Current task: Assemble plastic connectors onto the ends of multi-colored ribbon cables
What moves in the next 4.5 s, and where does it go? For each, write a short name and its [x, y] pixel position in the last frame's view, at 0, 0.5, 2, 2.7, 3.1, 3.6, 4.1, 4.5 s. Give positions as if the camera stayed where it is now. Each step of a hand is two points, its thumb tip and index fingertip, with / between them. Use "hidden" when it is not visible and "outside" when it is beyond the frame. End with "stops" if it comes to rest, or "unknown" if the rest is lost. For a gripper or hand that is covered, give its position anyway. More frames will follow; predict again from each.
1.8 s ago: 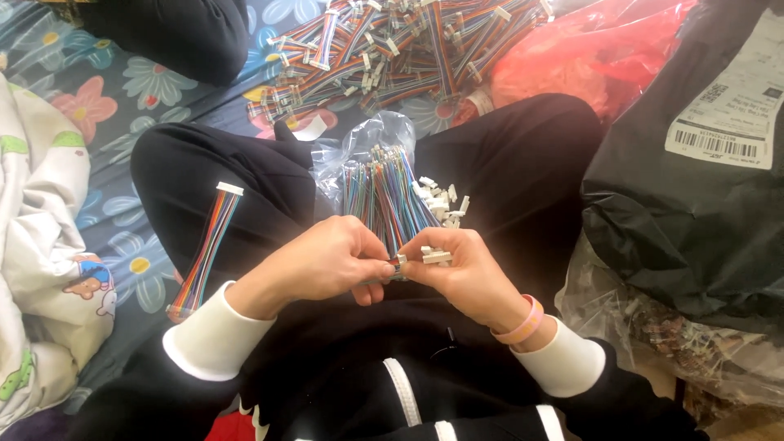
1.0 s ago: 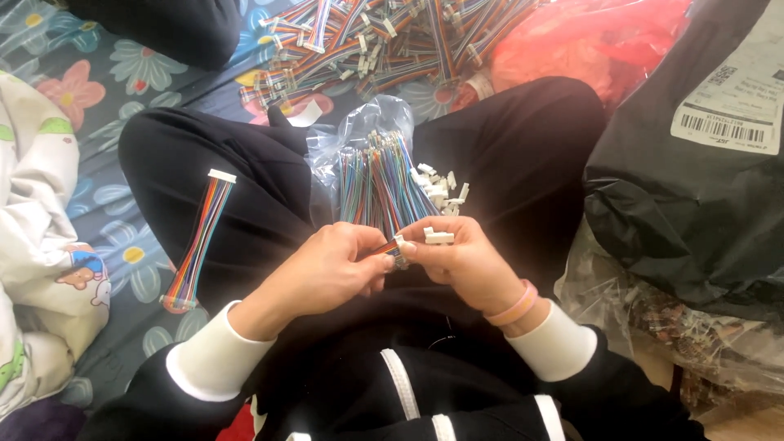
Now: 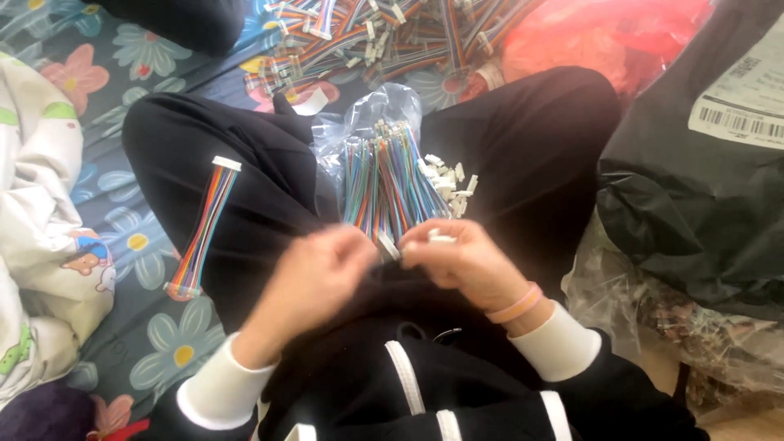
rainbow ribbon cable: [368, 250] hidden [240, 226] stops
rainbow ribbon cable: hidden hidden [363, 211] [352, 239] [364, 301] stops
handful of white plastic connectors: [441, 238] [486, 233] [432, 265] [452, 241] [467, 224] [465, 232] stops
left hand: [370, 254]/[373, 260] [293, 185]/[281, 174] [387, 224]/[399, 225] [340, 156]/[366, 156] [417, 244]/[422, 246] [414, 245]/[422, 247] [418, 237]/[426, 244] [419, 238]/[426, 250]
right hand: [406, 247]/[401, 239] [471, 190]/[457, 208] [395, 276]/[407, 293] [371, 315]/[350, 308] [411, 212]/[401, 209] [407, 222]/[403, 223] [412, 216]/[405, 216] [410, 221]/[404, 223]

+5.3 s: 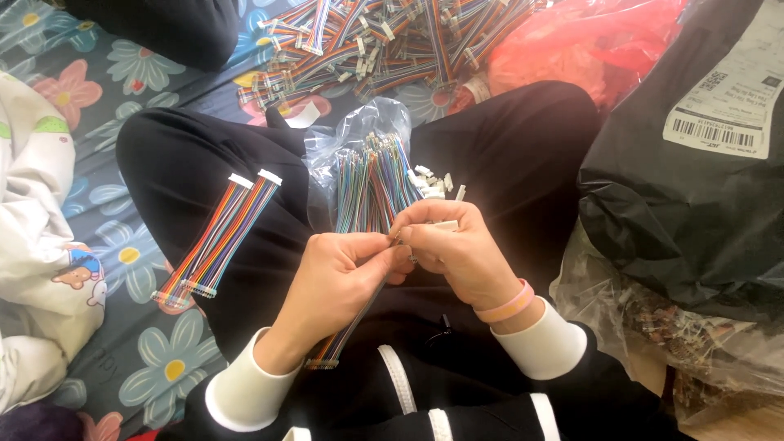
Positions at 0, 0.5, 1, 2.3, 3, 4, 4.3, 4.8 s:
rainbow ribbon cable: [355, 316] [358, 306] [342, 262] [346, 296] [343, 298] [329, 299] stops
handful of white plastic connectors: [446, 225] [444, 235] [433, 247] [431, 274] [436, 280] [456, 276] stops
left hand: [410, 247]/[415, 263] [411, 249]/[421, 256] [363, 209]/[376, 215] [396, 264]/[402, 273] [393, 269]/[401, 275] [389, 285]/[393, 290] stops
right hand: [401, 234]/[394, 230] [383, 235]/[372, 233] [432, 218]/[385, 209] [403, 251]/[388, 238] [407, 247]/[393, 251] [412, 272]/[402, 259] stops

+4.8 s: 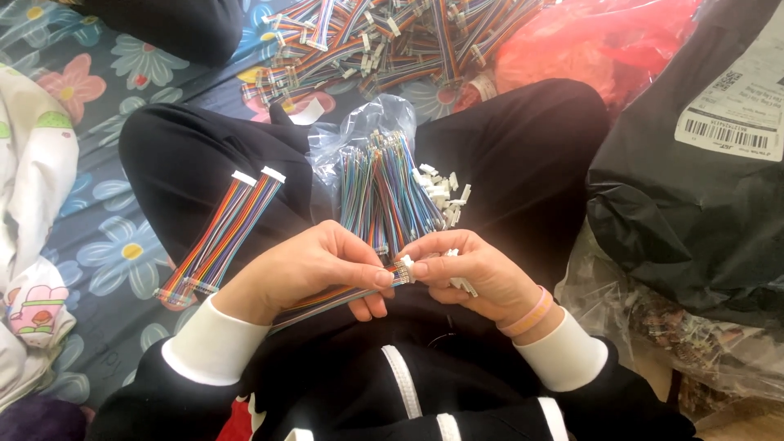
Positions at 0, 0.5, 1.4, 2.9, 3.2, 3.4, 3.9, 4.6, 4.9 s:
rainbow ribbon cable: [331, 298] [332, 298] hidden [377, 287] hidden hidden hidden [402, 299] [400, 314]
handful of white plastic connectors: [462, 279] [458, 275] [448, 244] hidden hidden hidden hidden hidden [431, 255]
left hand: [391, 286]/[393, 292] [390, 286]/[392, 292] [389, 261]/[387, 277] [393, 282]/[394, 297] [404, 290]/[405, 298] unknown
right hand: [417, 273]/[405, 256] [413, 265]/[403, 252] [395, 234]/[401, 257] [435, 229]/[402, 215] [426, 225]/[406, 218] unknown

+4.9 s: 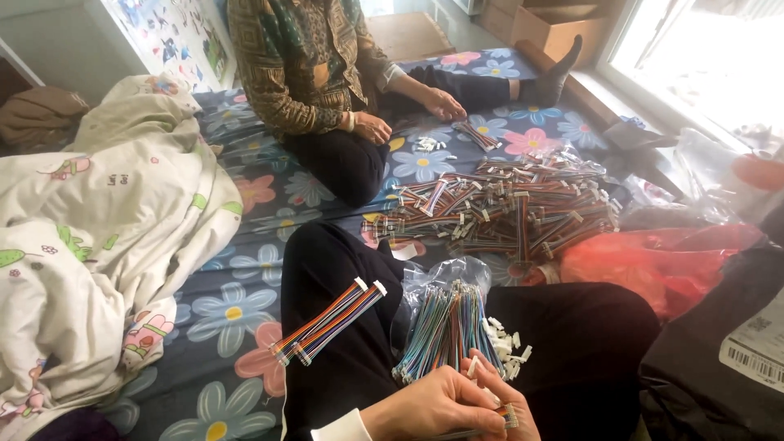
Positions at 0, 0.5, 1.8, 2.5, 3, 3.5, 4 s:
rainbow ribbon cable: [457, 434] [456, 434] [408, 384] [410, 391] stops
handful of white plastic connectors: [488, 394] [491, 396] hidden [518, 408] [521, 399] [519, 398] [513, 394]
left hand: [506, 421]/[492, 438] [505, 424]/[498, 436] [462, 376]/[460, 385] [463, 392]/[464, 400] [465, 392]/[464, 402] [463, 393]/[460, 403] [461, 395]/[458, 404]

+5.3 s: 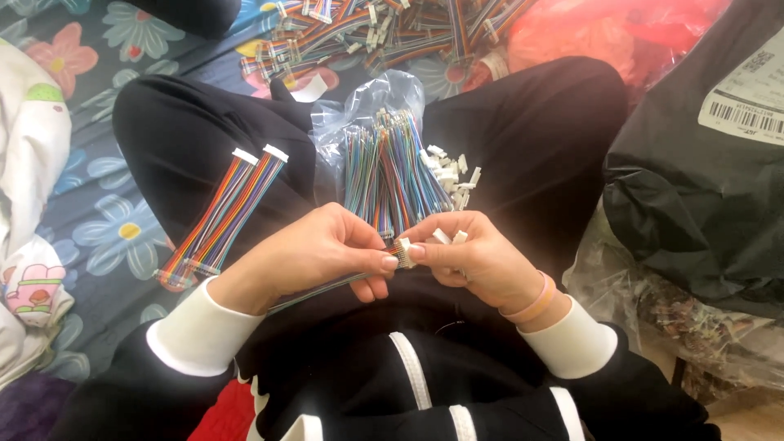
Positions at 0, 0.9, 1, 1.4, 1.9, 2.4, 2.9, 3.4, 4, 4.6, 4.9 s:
rainbow ribbon cable: [333, 283] [331, 288] [333, 285] [386, 270] [387, 262] [385, 269] [381, 258] [375, 259] [283, 166] [298, 173] [306, 177]
handful of white plastic connectors: [450, 239] [439, 247] [439, 248] [439, 255] [441, 253] [435, 263] [446, 252] [444, 251] [492, 222] [441, 247] [415, 260]
white plastic connector: [403, 252] [398, 256] [398, 260] [399, 268] [400, 261] [397, 268] [404, 256] [402, 255] [309, 170] hidden hidden
left hand: [394, 267]/[394, 277] [390, 270]/[387, 280] [390, 274]/[388, 283] [391, 280]/[390, 289] [394, 276]/[398, 288] [383, 276]/[388, 295] [389, 266]/[386, 278] [383, 269]/[377, 280] [310, 194]/[302, 197] [377, 238]/[366, 230] [376, 241]/[365, 244]
right hand: [410, 253]/[406, 244] [404, 259]/[401, 252] [404, 261]/[402, 256] [403, 267]/[402, 263] [403, 263]/[400, 257] [393, 268]/[393, 258] [406, 254]/[402, 245] [404, 253]/[400, 244] [453, 213]/[445, 217] [425, 227]/[423, 235] [389, 215]/[383, 246]

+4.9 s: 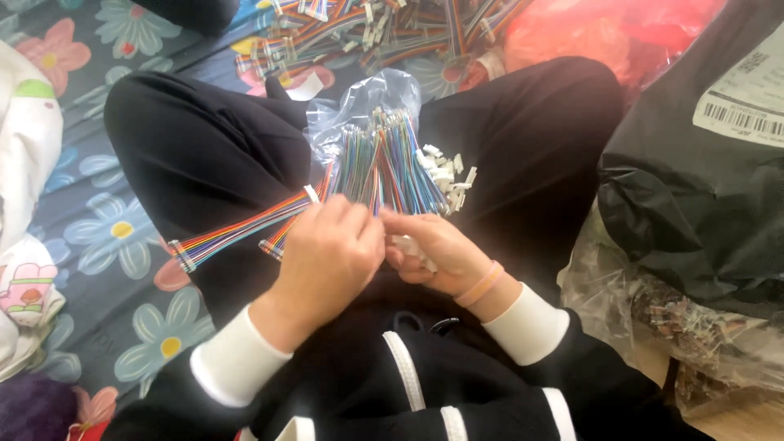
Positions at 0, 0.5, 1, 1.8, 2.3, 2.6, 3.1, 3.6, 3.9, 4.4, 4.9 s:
rainbow ribbon cable: [303, 164] [320, 172] stops
rainbow ribbon cable: hidden [368, 204] [346, 198] [351, 285] [349, 286] [349, 287] [345, 288] [316, 268] [333, 308] [330, 309] [332, 299]
handful of white plastic connectors: [413, 251] [424, 259] [437, 269] [445, 238] hidden hidden hidden [430, 239] [439, 264] [438, 275] [437, 278]
white plastic connector: hidden hidden hidden hidden hidden hidden hidden [407, 214] [403, 246] [400, 261] [404, 258]
left hand: [374, 231]/[363, 234] [393, 266]/[416, 257] [341, 157]/[362, 157] [407, 227]/[419, 239] [405, 231]/[413, 240] [406, 232]/[413, 246] [406, 232]/[414, 249] [365, 224]/[374, 230] [398, 281]/[408, 282] [386, 281]/[397, 281] [396, 273]/[402, 278]
right hand: [386, 205]/[381, 236] [397, 276]/[391, 283] [384, 271]/[390, 284] [418, 189]/[385, 204] [409, 202]/[399, 217] [410, 202]/[396, 217] [393, 213]/[384, 216] [411, 215]/[386, 195] [404, 244]/[390, 231] [400, 243]/[398, 256] [403, 242]/[389, 253]

